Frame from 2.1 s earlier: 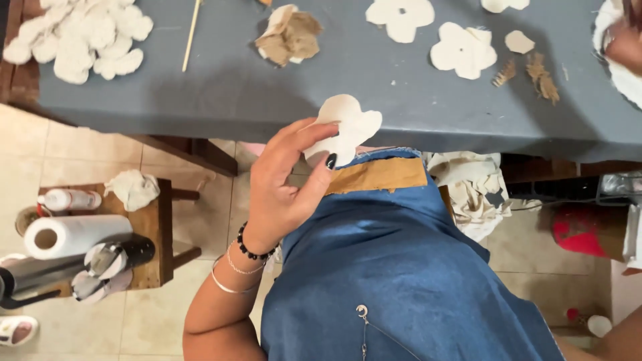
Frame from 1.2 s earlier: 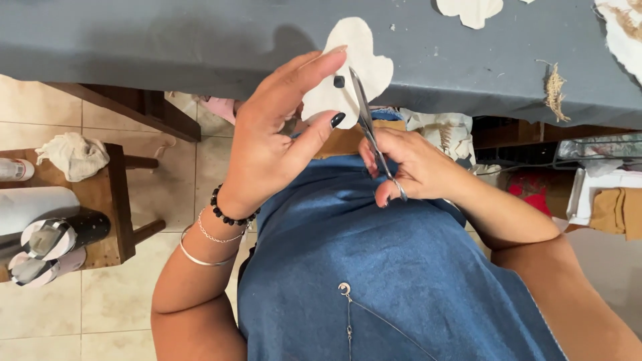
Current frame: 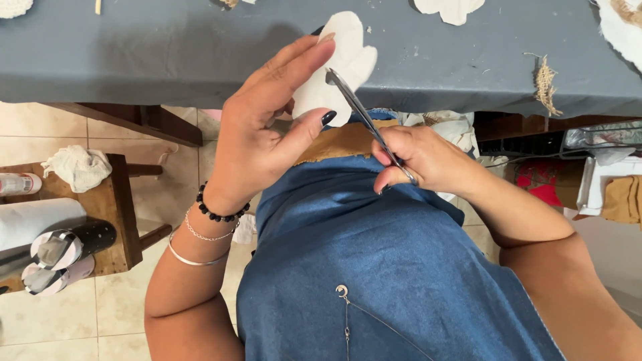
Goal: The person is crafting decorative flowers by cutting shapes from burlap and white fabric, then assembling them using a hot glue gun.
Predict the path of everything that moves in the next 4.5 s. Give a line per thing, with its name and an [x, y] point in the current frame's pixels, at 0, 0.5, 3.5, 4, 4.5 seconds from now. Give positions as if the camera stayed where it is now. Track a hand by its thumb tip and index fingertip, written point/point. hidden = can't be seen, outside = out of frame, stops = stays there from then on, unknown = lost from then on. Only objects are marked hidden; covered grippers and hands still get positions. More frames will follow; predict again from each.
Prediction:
white fabric flower cutout: [336, 70] [335, 99] [367, 20] outside outside
metal scissors: [369, 122] hidden outside stops
left hand: [319, 109]/[328, 52] [315, 120]/[333, 89] [367, 3]/outside outside outside
right hand: [374, 188]/[391, 161] [514, 4]/[528, 12] unknown

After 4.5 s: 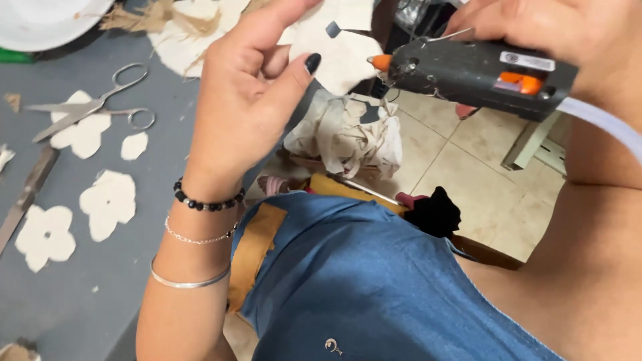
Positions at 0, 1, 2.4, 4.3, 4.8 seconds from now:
white fabric flower cutout: [334, 42] [354, 45] [346, 51] [331, 54] [162, 259]
black hot glue gun: [476, 75] [443, 69] [454, 53] [437, 62] hidden
left hand: [302, 60]/[318, 1] [320, 74]/[355, 15] [313, 82]/[351, 22] [301, 86]/[334, 32] [152, 293]/[143, 257]
right hand: [453, 113]/[463, 34] [417, 93]/[449, 45] [421, 79]/[444, 33] [428, 69]/[448, 37] unknown

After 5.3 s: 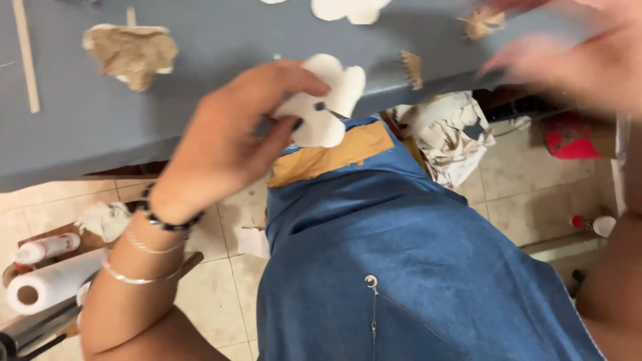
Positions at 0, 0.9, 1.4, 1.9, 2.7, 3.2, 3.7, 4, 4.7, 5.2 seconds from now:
white fabric flower cutout: [323, 100] [222, 115] [239, 73] [258, 24] [234, 113] [225, 123] [233, 135] [245, 148] [263, 150] [245, 200]
burlap and fabric flower on a wooden stick: [130, 53] [130, 53] [157, 58] [272, 175] [278, 138] [281, 149] [274, 163] [288, 171] [268, 174] [243, 216]
left hand: [282, 125]/[323, 92] [145, 97]/[116, 78] [128, 74]/[121, 43] [234, 188]/[224, 171] [235, 156]/[222, 142] [230, 143]/[218, 151] [231, 154]/[224, 166] [216, 155]/[226, 168] [231, 160]/[234, 172] [223, 198]/[215, 184]
right hand: [442, 112]/[417, 13] [248, 92]/[219, 96] unknown

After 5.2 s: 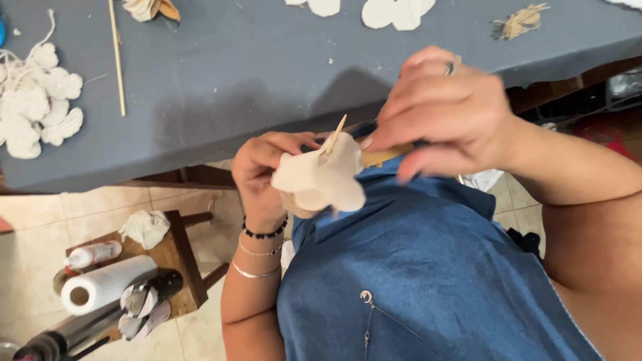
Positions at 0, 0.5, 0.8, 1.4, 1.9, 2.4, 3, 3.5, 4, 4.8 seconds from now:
white fabric flower cutout: [321, 175] [320, 175] [320, 164] [332, 149] [362, 167] [358, 166] [352, 167] [359, 163] [361, 163] [365, 171]
burlap and fabric flower on a wooden stick: [306, 201] [301, 192] [308, 185] [336, 174] [368, 184] [366, 184] [362, 179] [365, 178] [366, 187] [374, 198]
left hand: [299, 176]/[288, 167] [304, 177]/[296, 168] [310, 175]/[300, 167] [319, 178]/[303, 170] [338, 194]/[334, 189] [334, 191]/[343, 192] [340, 195]/[344, 187] [344, 181]/[341, 183] [353, 195]/[339, 184] [353, 210]/[341, 182]
right hand: [385, 164]/[367, 144] [348, 162]/[342, 153] [361, 162]/[347, 156] [383, 130]/[353, 125] [379, 222]/[365, 145] [374, 223]/[367, 118] [372, 223]/[373, 121] [373, 180]/[376, 106] [394, 165]/[366, 149] [380, 171]/[362, 163]

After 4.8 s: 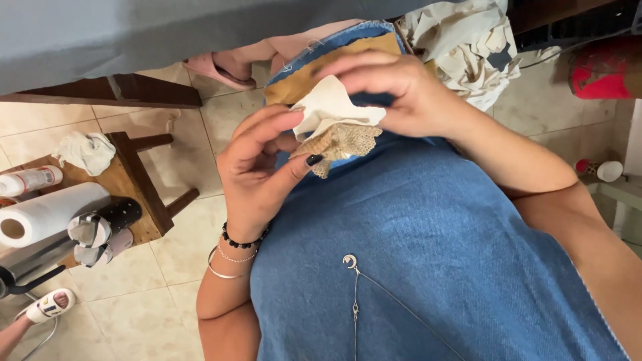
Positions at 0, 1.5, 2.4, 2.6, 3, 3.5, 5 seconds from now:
white fabric flower cutout: [331, 103] [338, 111] [323, 111] [318, 108] [307, 101] [336, 104] [341, 129]
burlap and fabric flower on a wooden stick: [339, 140] [328, 142] [301, 112] [298, 115] [287, 104] [313, 105] [338, 147]
left hand: [311, 156]/[297, 117] [346, 176]/[322, 135] [277, 131]/[284, 103] [309, 155]/[290, 101] [290, 129]/[281, 101] [315, 133]/[305, 99] [337, 150]/[333, 151]
right hand: [352, 104]/[329, 91] [332, 124]/[336, 124] [330, 134]/[322, 111] [329, 135]/[325, 98] [337, 122]/[326, 110] [322, 128]/[335, 114] [352, 121]/[333, 107]

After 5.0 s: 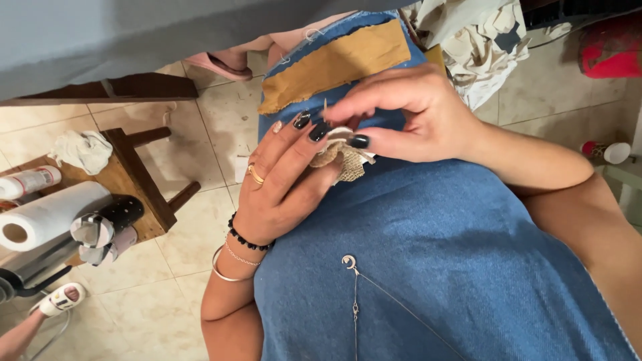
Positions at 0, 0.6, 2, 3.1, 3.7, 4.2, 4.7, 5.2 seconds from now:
white fabric flower cutout: [341, 137] [329, 121] outside outside outside outside outside outside
metal scissors: hidden hidden outside [375, 35] [369, 46] [443, 78] outside outside
burlap and fabric flower on a wooden stick: [339, 156] [318, 144] outside outside [148, 18] [181, 5] outside outside
left hand: [337, 158]/[334, 161] [314, 146]/[312, 142] outside outside [21, 35]/[114, 32] [25, 1]/outside [290, 52]/[189, 13] outside
right hand: [353, 131]/[333, 116] [364, 106]/[346, 100] [540, 31]/outside [428, 139]/[431, 96] [427, 144]/[448, 107] [519, 166]/[498, 133] outside outside

